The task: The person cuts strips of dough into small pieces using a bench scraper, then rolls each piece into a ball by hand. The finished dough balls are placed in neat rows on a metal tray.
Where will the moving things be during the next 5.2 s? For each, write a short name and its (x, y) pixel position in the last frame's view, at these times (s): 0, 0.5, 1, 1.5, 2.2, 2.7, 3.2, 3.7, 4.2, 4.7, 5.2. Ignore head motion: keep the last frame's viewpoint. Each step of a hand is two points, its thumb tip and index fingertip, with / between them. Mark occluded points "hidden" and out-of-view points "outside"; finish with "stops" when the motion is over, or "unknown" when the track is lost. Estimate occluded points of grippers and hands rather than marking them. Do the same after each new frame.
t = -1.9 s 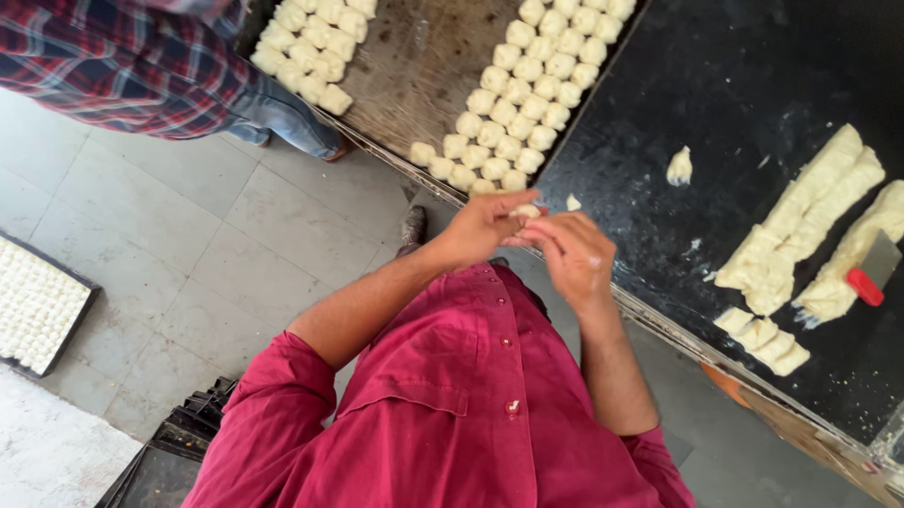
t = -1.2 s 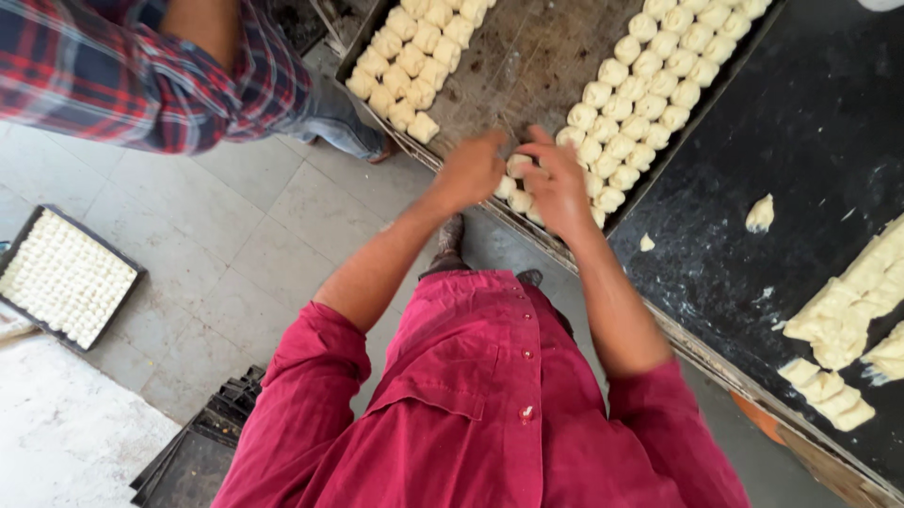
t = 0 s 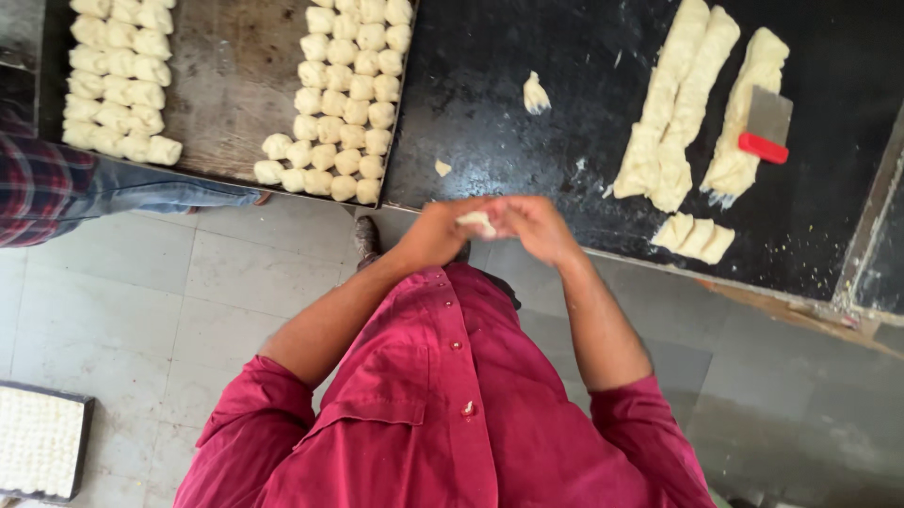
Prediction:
small dough piece: (477, 222) (473, 205) (461, 221) (466, 241) (465, 229) (435, 221) (297, 187) (328, 143) (296, 146) (250, 151) (250, 151)
small dough piece: (674, 231) (674, 231) (674, 231) (674, 231) (674, 231) (674, 231) (674, 231) (674, 231) (679, 216) (528, 231) (455, 222)
left hand: (483, 225)/(489, 197) (467, 200)/(473, 189) (470, 206)/(485, 190) (482, 230)/(492, 207) (492, 218)/(488, 200) (459, 207)/(467, 182) (354, 186)/(316, 120) (361, 149)/(358, 132) (349, 136)/(335, 86) (509, 229)/(518, 203) (464, 199)/(479, 191)
right hand: (502, 203)/(491, 204) (506, 190)/(503, 159) (472, 234)/(477, 208) (496, 230)/(494, 214) (502, 245)/(501, 237) (462, 236)/(456, 224) (365, 182)/(348, 160) (495, 152)/(493, 140) (675, 227)/(690, 202) (527, 243)/(527, 217) (452, 242)/(466, 207)

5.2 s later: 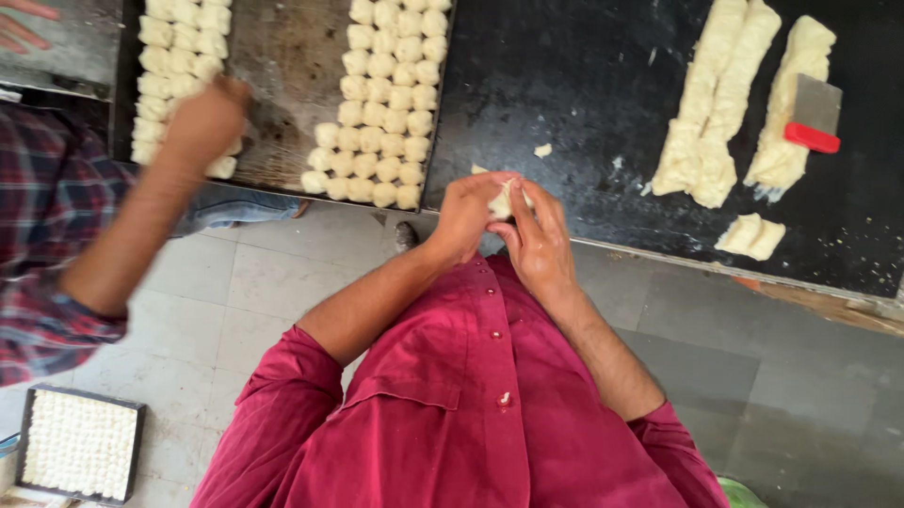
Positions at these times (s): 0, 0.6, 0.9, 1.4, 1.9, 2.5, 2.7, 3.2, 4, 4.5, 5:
small dough piece: (504, 200) (515, 219) (522, 195) (513, 193) (490, 180) (337, 122) (349, 105) (356, 108) (341, 107) stops
small dough piece: (739, 234) (739, 234) (739, 234) (739, 234) (739, 234) (739, 234) (739, 234) (739, 234) (559, 203) (531, 203) (538, 211)
left hand: (505, 186)/(519, 178) (521, 219)/(534, 194) (530, 200)/(546, 176) (529, 196)/(526, 181) (508, 185)/(513, 164) (368, 152)/(338, 96) (351, 111)/(343, 81) (365, 113)/(361, 93) (546, 206)/(554, 183) (531, 197)/(546, 190) (538, 208)/(553, 199)
right hand: (496, 225)/(511, 189) (532, 219)/(525, 205) (534, 209)/(535, 196) (545, 230)/(546, 227) (507, 204)/(500, 195) (383, 128)/(370, 110) (365, 88)/(348, 79) (688, 171)/(694, 163) (548, 218)/(544, 198) (538, 207)/(545, 187) (553, 199)/(558, 188)

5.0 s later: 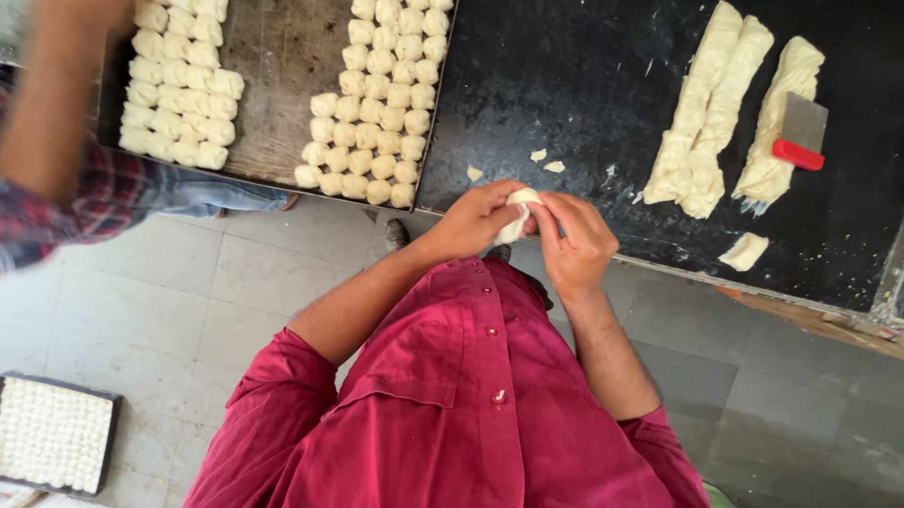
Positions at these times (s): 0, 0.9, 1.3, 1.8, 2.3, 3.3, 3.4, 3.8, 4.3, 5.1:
small dough piece: (518, 212) (473, 174) (442, 180) (324, 88) (366, 91) (340, 84) stops
small dough piece: (744, 251) (744, 251) (744, 251) (744, 251) (744, 251) (527, 208) (523, 211) (526, 202) (540, 197) (509, 185)
left hand: (522, 212)/(536, 204) (485, 188)/(490, 148) (468, 191)/(482, 168) (345, 102)/(331, 73) (373, 107)/(376, 81) (524, 214)/(531, 202) (518, 203)/(528, 195) (516, 212)/(523, 186) (533, 208)/(545, 185) (506, 186)/(511, 152)
right hand: (536, 204)/(541, 193) (541, 183)/(531, 171) (464, 187)/(462, 168) (372, 78)/(355, 58) (567, 136)/(567, 125) (535, 227)/(541, 207) (520, 225)/(525, 205) (540, 216)/(542, 197) (532, 222)/(538, 206) (533, 200)/(534, 183)

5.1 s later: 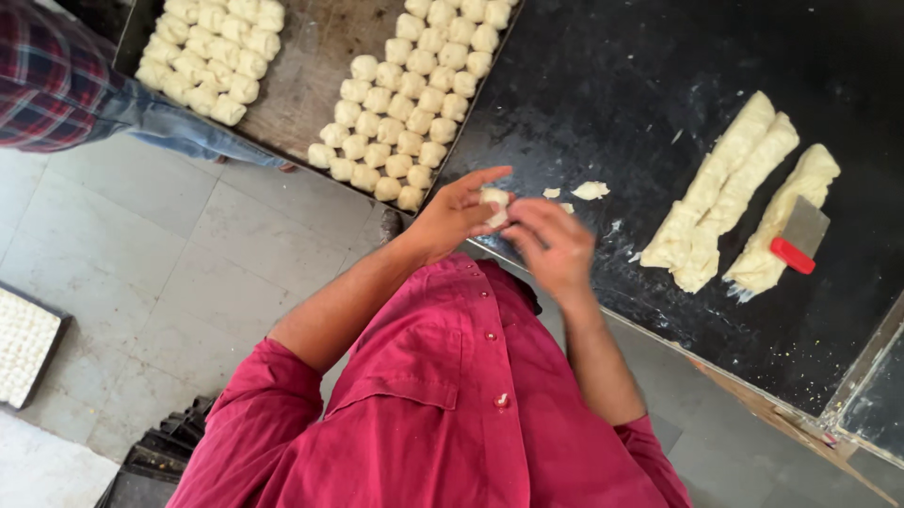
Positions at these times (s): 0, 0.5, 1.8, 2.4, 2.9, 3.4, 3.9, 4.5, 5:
bench scraper with red handle: (801, 234) (801, 234) (801, 234) (801, 234) (801, 234) (801, 234) (801, 234) (801, 234) (749, 234)
long dough strip: (706, 179) (706, 179) (652, 196) (645, 317) (535, 275) (554, 280) (585, 268) (572, 273) (557, 276)
small dough piece: (494, 205) (384, 163) (343, 55) stops
left hand: (492, 207)/(504, 176) (431, 184)/(440, 153) (557, 236)/(571, 215) (602, 270)/(619, 256) (498, 258)/(483, 246) (488, 264)/(496, 238) (479, 241)/(501, 212) (451, 238)/(465, 219) (455, 237)/(462, 218)
right hand: (514, 226)/(518, 210) (406, 186)/(399, 144) (678, 146)/(706, 118) (661, 350)/(675, 293) (589, 293)/(612, 284) (517, 298)/(547, 268) (469, 265)/(506, 224) (558, 246)/(552, 243) (736, 230)/(787, 252)

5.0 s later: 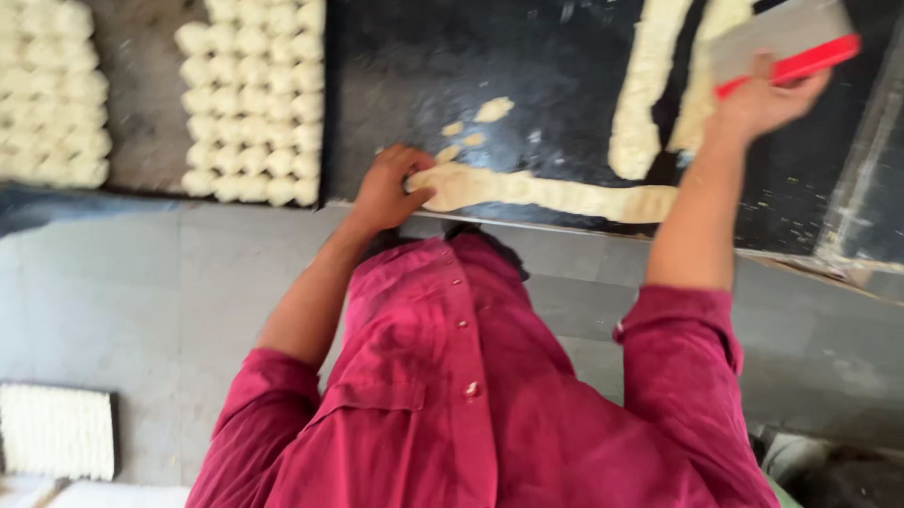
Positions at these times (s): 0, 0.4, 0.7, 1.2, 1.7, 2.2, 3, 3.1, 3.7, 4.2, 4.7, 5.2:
bench scraper with red handle: (781, 45) (408, 200) (378, 190) (468, 197) (525, 220) (570, 251) (590, 226) (618, 215) (605, 53) stops
long dough strip: (551, 192) (563, 185) (554, 182) (571, 195) (514, 195) (506, 206) (439, 202) (442, 200) (499, 213) stops
small dough piece: hidden hidden hidden hidden hidden hidden hidden hidden (593, 221) (436, 213) (330, 223) (280, 217)
left hand: (429, 191)/(428, 168) (439, 183)/(445, 162) (434, 184)/(432, 169) (428, 192)/(424, 148) (442, 198)/(450, 170) (480, 217)/(515, 201) (507, 243)/(551, 215) (509, 244)/(549, 214) (523, 234)/(558, 208) (455, 201)/(464, 172) (405, 207)/(410, 190) (393, 184)/(407, 149)
right hand: (769, 44)/(848, 44) (478, 193)/(490, 143) (465, 161)/(471, 126) (529, 174)/(546, 150) (560, 184)/(580, 164) (587, 200)/(607, 186) (605, 174)/(626, 158) (624, 176)/(651, 158) (586, 221)/(599, 212) (467, 203)/(469, 182) (418, 193)/(422, 171) (386, 202)/(386, 187)

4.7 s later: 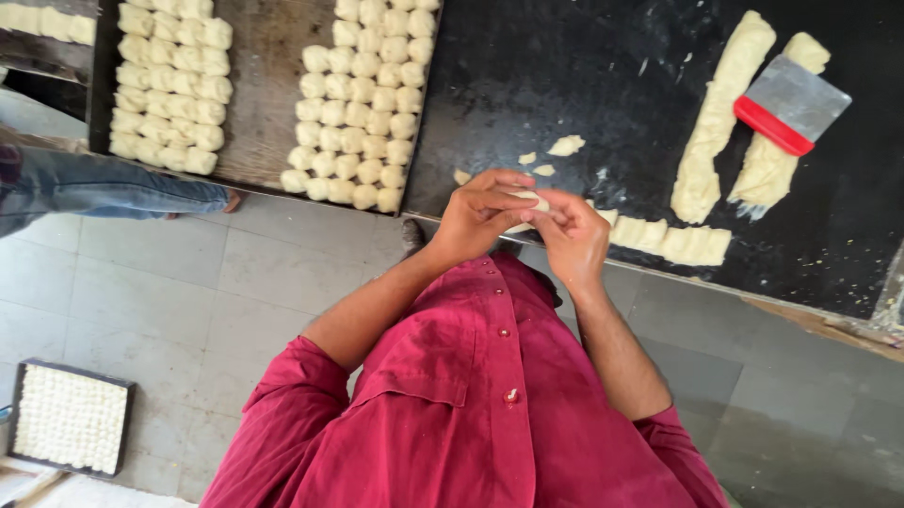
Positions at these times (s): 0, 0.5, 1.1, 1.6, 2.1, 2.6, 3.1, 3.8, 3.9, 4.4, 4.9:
small dough piece: (527, 202) (507, 186) (493, 160) (483, 155) (367, 45) (409, 27) (387, 31) (348, 40) stops
small dough piece: (461, 202) (461, 202) (461, 202) (461, 202) (461, 202) (461, 202) (539, 198) (505, 192) (511, 204) (498, 215) (508, 176)
left hand: (525, 215)/(533, 200) (516, 194)/(535, 165) (509, 175)/(507, 144) (505, 164)/(515, 146) (395, 73)/(374, 29) (420, 43)/(418, 21) (509, 155)/(514, 125) (494, 185)/(509, 177) (502, 193)/(515, 181) (518, 209)/(535, 184) (522, 185)/(524, 161)
right hand: (533, 205)/(543, 186) (517, 206)/(524, 191) (580, 225)/(571, 205) (507, 170)/(494, 161) (421, 36)/(408, 20) (597, 90)/(596, 76) (538, 224)/(543, 211) (511, 204)/(501, 180) (515, 201)/(522, 188) (525, 200)/(532, 193) (529, 209)/(531, 206)

